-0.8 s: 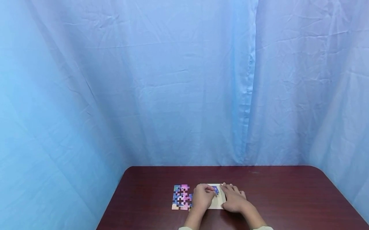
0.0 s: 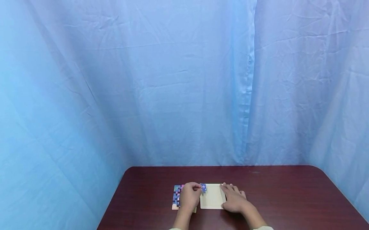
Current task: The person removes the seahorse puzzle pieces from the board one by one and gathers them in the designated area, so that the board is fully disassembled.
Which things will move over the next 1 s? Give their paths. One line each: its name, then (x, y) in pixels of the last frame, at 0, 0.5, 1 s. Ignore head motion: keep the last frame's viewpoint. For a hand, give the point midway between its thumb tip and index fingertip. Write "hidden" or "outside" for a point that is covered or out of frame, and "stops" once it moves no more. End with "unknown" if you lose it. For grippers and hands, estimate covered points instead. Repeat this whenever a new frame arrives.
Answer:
blue-purple puzzle piece: (203, 188) (194, 188) (192, 188)
left hand: (204, 187) (195, 186) (193, 186)

